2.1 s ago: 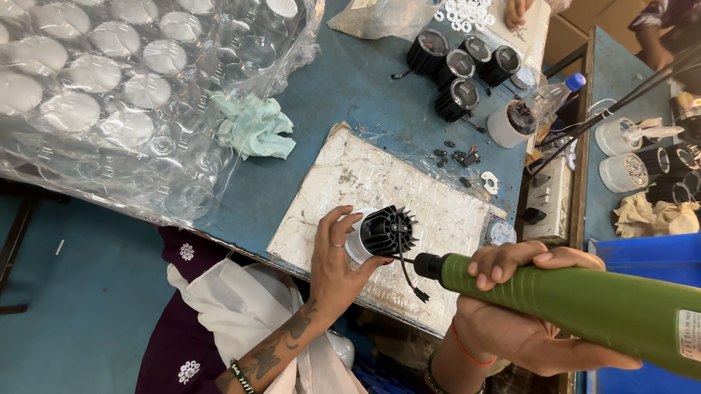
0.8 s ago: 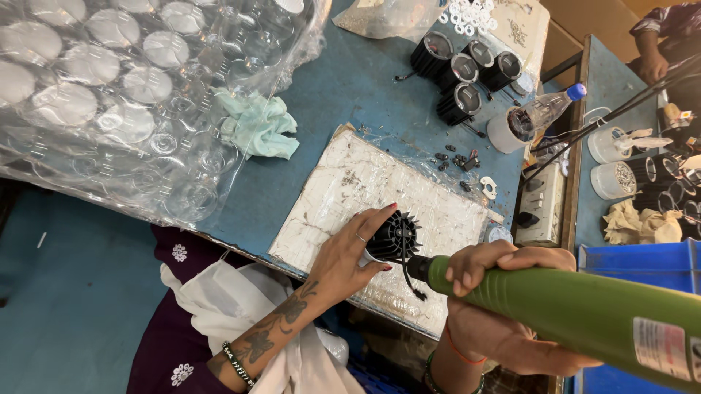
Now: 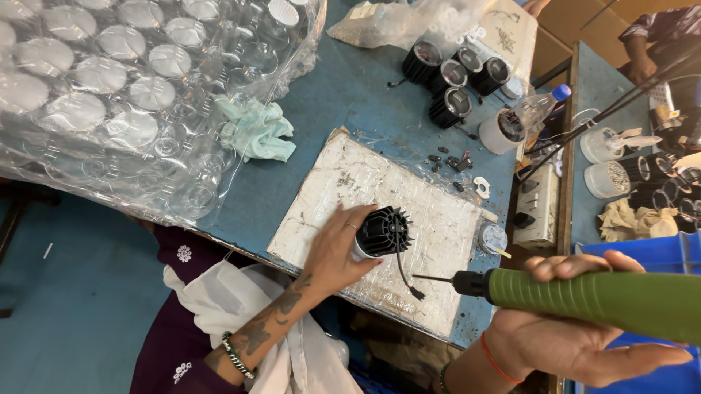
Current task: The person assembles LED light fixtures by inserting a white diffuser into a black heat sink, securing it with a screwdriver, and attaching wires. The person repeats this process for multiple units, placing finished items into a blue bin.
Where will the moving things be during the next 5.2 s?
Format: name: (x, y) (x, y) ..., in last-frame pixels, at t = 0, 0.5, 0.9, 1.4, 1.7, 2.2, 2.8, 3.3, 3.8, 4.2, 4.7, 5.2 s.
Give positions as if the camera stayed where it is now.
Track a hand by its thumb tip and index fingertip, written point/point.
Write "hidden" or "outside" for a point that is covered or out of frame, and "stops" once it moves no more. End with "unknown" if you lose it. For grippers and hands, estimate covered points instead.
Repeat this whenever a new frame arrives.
black finned heat sink light fixture with white housing: (380, 233) (393, 199) (349, 168) (324, 233) (314, 230) (317, 236) (334, 235) (336, 236) (335, 236) (339, 238) stops
green electric screwdriver: (586, 299) (601, 209) stops
left hand: (380, 260)/(375, 202) (406, 200)/(413, 192) (346, 207)/(342, 143) (334, 261)/(315, 207) (328, 259)/(308, 215) (332, 260)/(310, 204) (340, 256)/(328, 204) (342, 258)/(338, 200) (339, 259)/(336, 201) (345, 263)/(336, 205) (350, 263)/(335, 206) (352, 262)/(336, 207)
right hand: (664, 374)/(596, 278) (554, 316)/(554, 306) (412, 258)/(414, 246) (356, 255)/(349, 241) (359, 243)/(355, 230) (363, 223)/(360, 213) (374, 217)/(374, 210) (376, 221)/(377, 208) (368, 228)/(368, 209) stops

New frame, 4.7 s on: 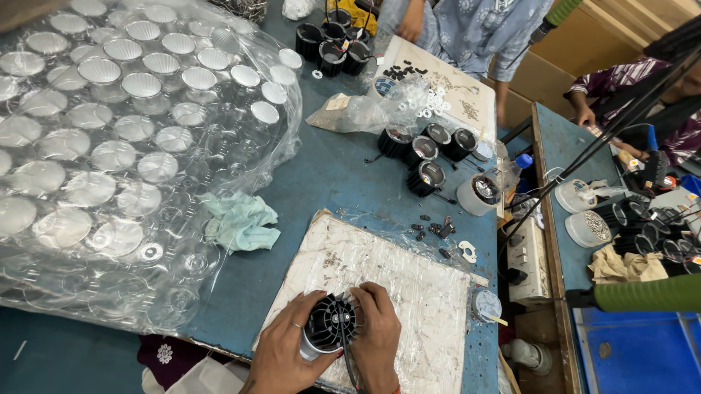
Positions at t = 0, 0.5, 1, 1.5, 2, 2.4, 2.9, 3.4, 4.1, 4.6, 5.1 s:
black finned heat sink light fixture with white housing: (329, 325) (330, 325) (332, 343) (315, 324) (318, 320) (320, 321) (323, 333) (329, 341) (320, 328) (311, 314) (283, 294)
left hand: (339, 352)/(319, 291) (341, 351)/(320, 293) (323, 360)/(323, 311) (331, 344)/(300, 294) (334, 339)/(307, 291) (327, 343)/(308, 293) (330, 354)/(315, 304) (332, 362)/(321, 310) (333, 349)/(314, 296) (327, 338)/(298, 284) (308, 320)/(266, 274)
right hand: (354, 314)/(354, 288) (355, 314)/(353, 288) (355, 301)/(356, 289) (364, 304)/(359, 289) (362, 303)/(356, 286) (362, 302)/(356, 286) (351, 297)/(351, 286) (336, 266)/(328, 260) (345, 265)/(344, 259) (390, 322)/(388, 311) (390, 324)/(395, 314)

